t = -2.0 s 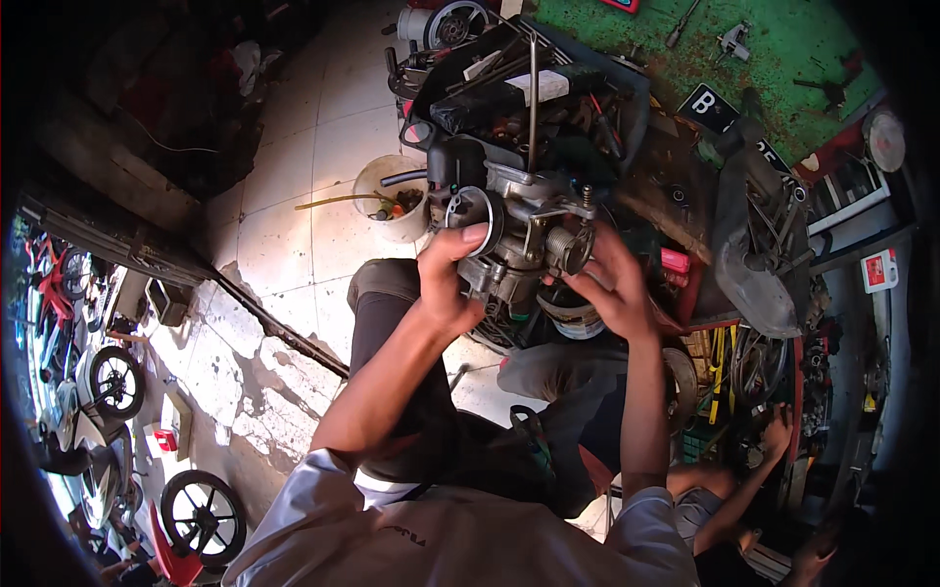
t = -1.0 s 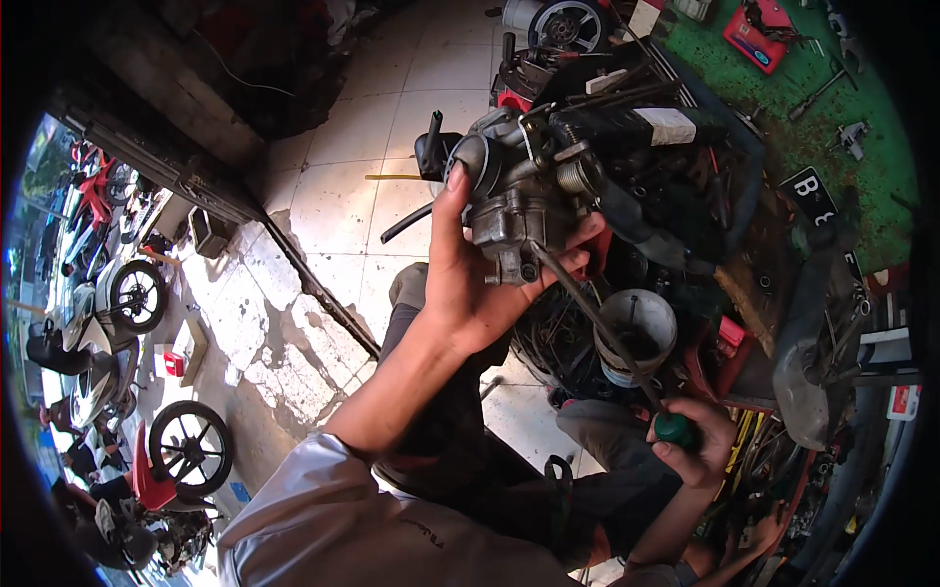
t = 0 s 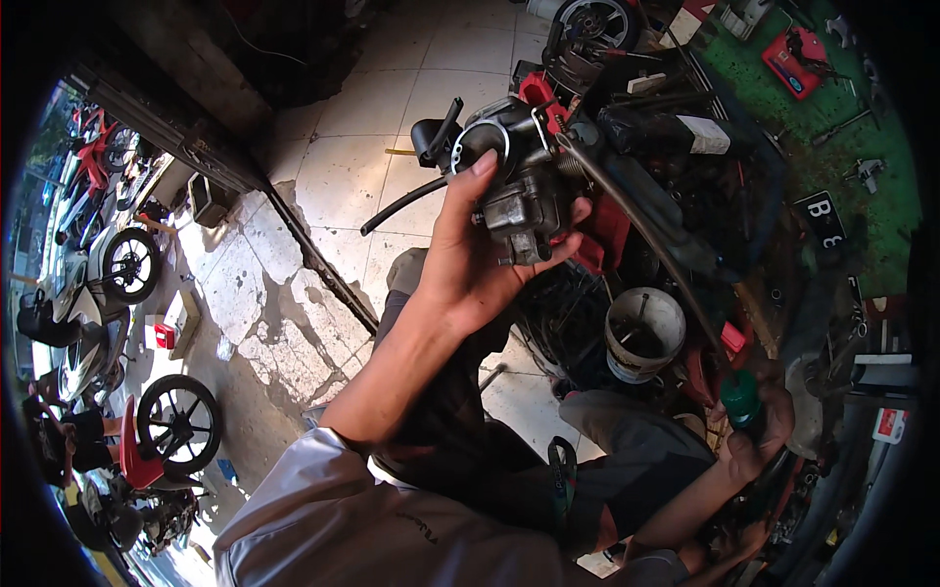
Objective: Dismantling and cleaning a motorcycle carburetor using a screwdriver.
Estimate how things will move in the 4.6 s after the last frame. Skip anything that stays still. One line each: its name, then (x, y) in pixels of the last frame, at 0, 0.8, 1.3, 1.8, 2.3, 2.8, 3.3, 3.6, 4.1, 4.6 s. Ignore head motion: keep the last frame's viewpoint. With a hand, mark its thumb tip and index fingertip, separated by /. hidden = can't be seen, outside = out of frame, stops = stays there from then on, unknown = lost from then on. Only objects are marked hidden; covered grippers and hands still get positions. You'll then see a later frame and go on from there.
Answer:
metal carburetor with black hose: (514, 176) (512, 176) (496, 169) (461, 154) (467, 155) (452, 151) (464, 146) (473, 140) (471, 142) (465, 154)
long green-handled screwdriver: (676, 282) (664, 307) (637, 316) (619, 306) (559, 327) (555, 316) (568, 265) (579, 269) (593, 292) (578, 307)
left hand: (461, 149)/(547, 162) (465, 150)/(545, 157) (433, 153)/(550, 143) (425, 148)/(525, 111) (396, 161)/(489, 139) (415, 152)/(496, 131) (477, 151)/(516, 149) (485, 151)/(526, 144) (481, 159)/(503, 129) (445, 152)/(486, 121)
right hand: (735, 441)/(757, 379) (754, 424)/(767, 368) (679, 430)/(681, 375) (664, 439)/(648, 394) (615, 446)/(597, 408) (632, 430)/(602, 397) (642, 376)/(588, 360) (631, 379)/(587, 350) (649, 387)/(596, 366) (632, 399)/(579, 393)

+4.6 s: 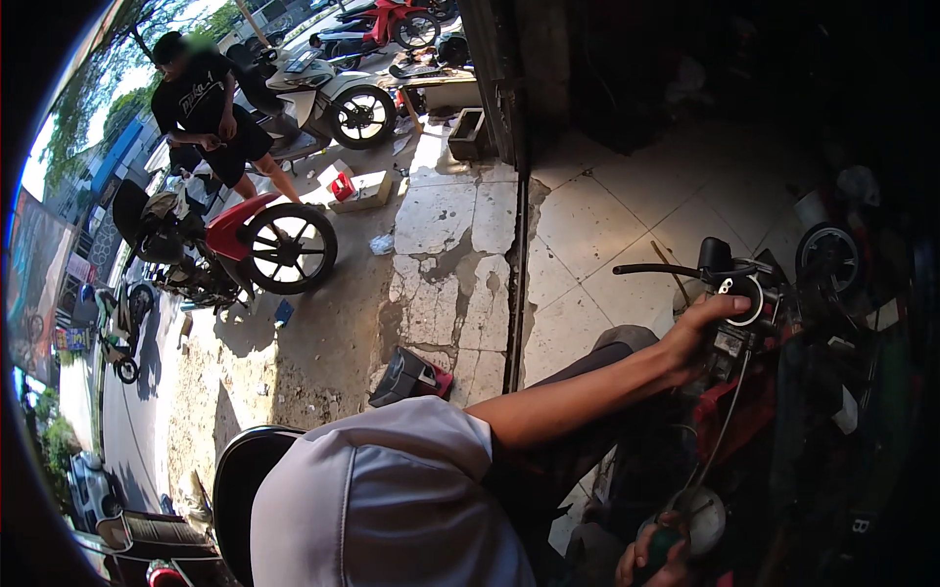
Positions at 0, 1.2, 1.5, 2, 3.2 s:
metal carburetor with black hose: (742, 305) (716, 295) (709, 294) (711, 303) (652, 513)
long green-handled screwdriver: (712, 455) (672, 444) (675, 445) (676, 448) outside
left hand: (739, 296)/(762, 294) (706, 276)/(735, 286) (698, 270)/(731, 282) (711, 276)/(724, 285) (678, 475)/(687, 514)
right hand: (688, 541)/(662, 512) (668, 511)/(643, 474) (665, 508)/(641, 479) (659, 516)/(663, 483) outside

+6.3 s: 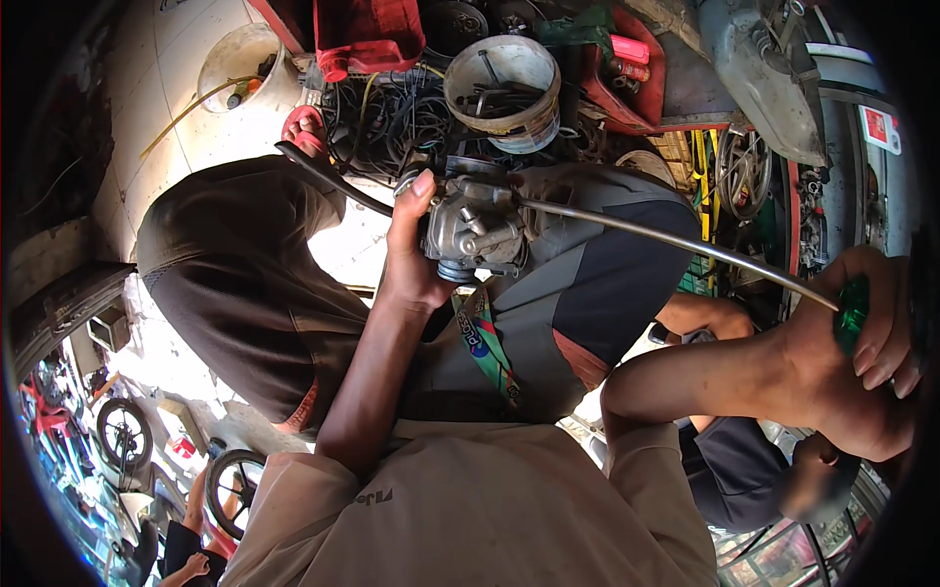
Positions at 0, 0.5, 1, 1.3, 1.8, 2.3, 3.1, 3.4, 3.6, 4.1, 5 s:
metal carburetor with black hose: (474, 223) (478, 225) (523, 278) (510, 266) (523, 267) (516, 268) (527, 276) (531, 279) (540, 282) (508, 263) (519, 273)
long green-handled screwdriver: hidden hidden hidden (691, 382) (711, 345) (715, 333) (716, 338) (717, 361) (718, 387) (705, 395) (696, 362)
left hand: (420, 173)/(495, 171) (428, 180)/(494, 176) (508, 271)/(532, 228) (476, 229)/(519, 224) (492, 223)/(539, 229) (484, 223)/(531, 222) unknown

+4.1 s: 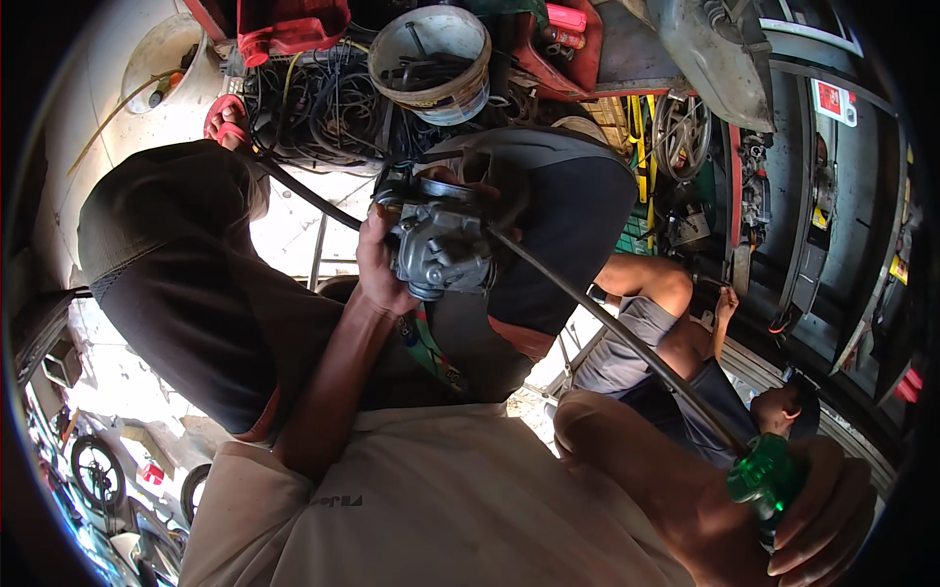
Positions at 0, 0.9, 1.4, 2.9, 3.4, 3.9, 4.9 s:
metal carburetor with black hose: (438, 242) (450, 250) (458, 263) (253, 138) (148, 29) (113, 62) (96, 65)
long green-handled screwdriver: (661, 367) (650, 338) (690, 358) (528, 278) (658, 212) (661, 150) (388, 181)
left hand: (370, 207)/(459, 171) (413, 222)/(458, 197) (383, 211)/(463, 203) (132, 128)/(289, 36) unknown

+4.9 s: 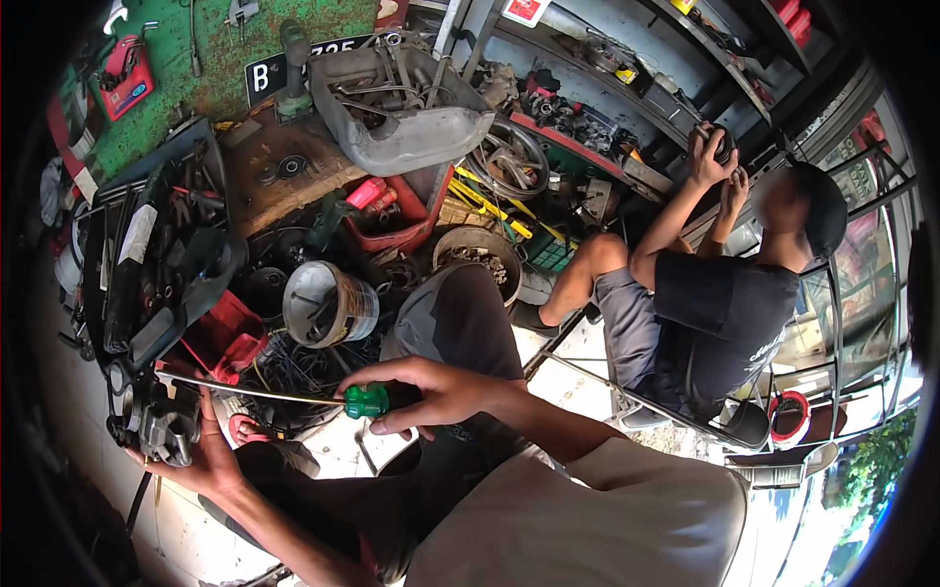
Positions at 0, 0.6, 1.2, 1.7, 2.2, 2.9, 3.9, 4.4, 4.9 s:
metal carburetor with black hose: (159, 421) (156, 438) (154, 446) (160, 442) (173, 442) (176, 440) (179, 457) (170, 446) (164, 456)
long green-handled screwdriver: (301, 399) (283, 429) (300, 450) (306, 443) (294, 443) (284, 442) (281, 452) (273, 441) (231, 412)
left hand: (137, 446)/(135, 385) (134, 458)/(137, 416) (132, 467)/(134, 425) (128, 452)/(140, 399) (132, 443)/(142, 408) (135, 437)/(149, 403) (138, 457)/(150, 426) (147, 460)/(156, 425) (148, 478)/(147, 438)
right hand: (381, 432)/(344, 394) (392, 461)/(352, 435) (388, 467)/(363, 446) (383, 437)/(357, 443) (338, 420)/(329, 443) (329, 441)/(307, 417) (303, 437)/(319, 427) (341, 423)/(292, 412) (269, 373)/(263, 328)

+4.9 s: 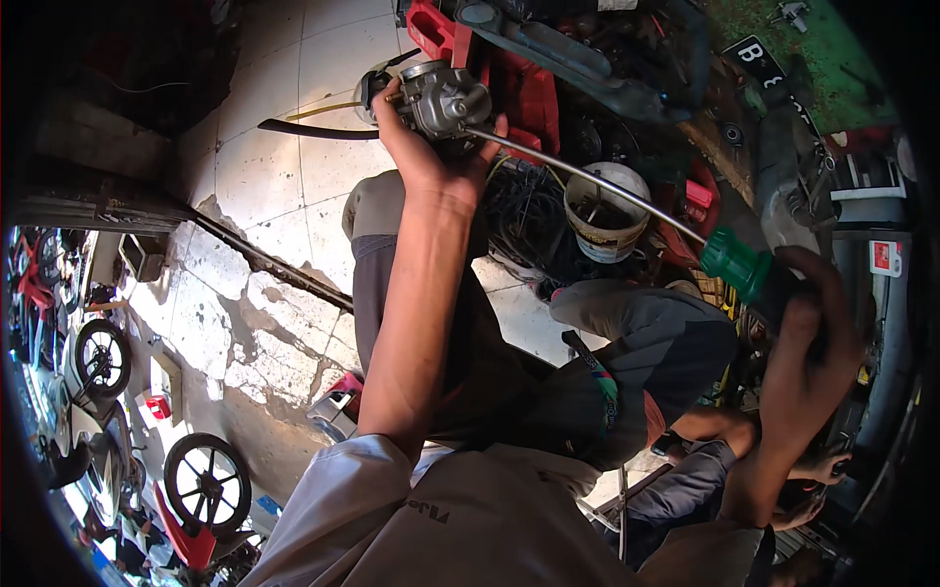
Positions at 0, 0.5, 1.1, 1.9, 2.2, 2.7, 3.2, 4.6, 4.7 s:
metal carburetor with black hose: (438, 100) (467, 102) (488, 106) (501, 111) (492, 111) (494, 110) (508, 114) (495, 123) (494, 123)
long green-handled screwdriver: (646, 207) (662, 203) (598, 268) (588, 252) (597, 247) (596, 251) (591, 263) (579, 277) (589, 273)
left hand: (392, 85)/(446, 71) (420, 78)/(468, 71) (454, 77)/(484, 72) (494, 92)/(489, 95) (479, 89)/(481, 100) (483, 91)/(487, 101) (502, 88)/(496, 93) (473, 103)/(472, 95) (473, 101)/(471, 94)
right hand: (779, 286)/(791, 258) (785, 292)/(810, 254) (689, 373)/(660, 337) (672, 353)/(638, 327) (676, 355)/(643, 327) (676, 352)/(639, 326) (675, 359)/(607, 354) (654, 373)/(615, 352) (665, 369)/(625, 349)

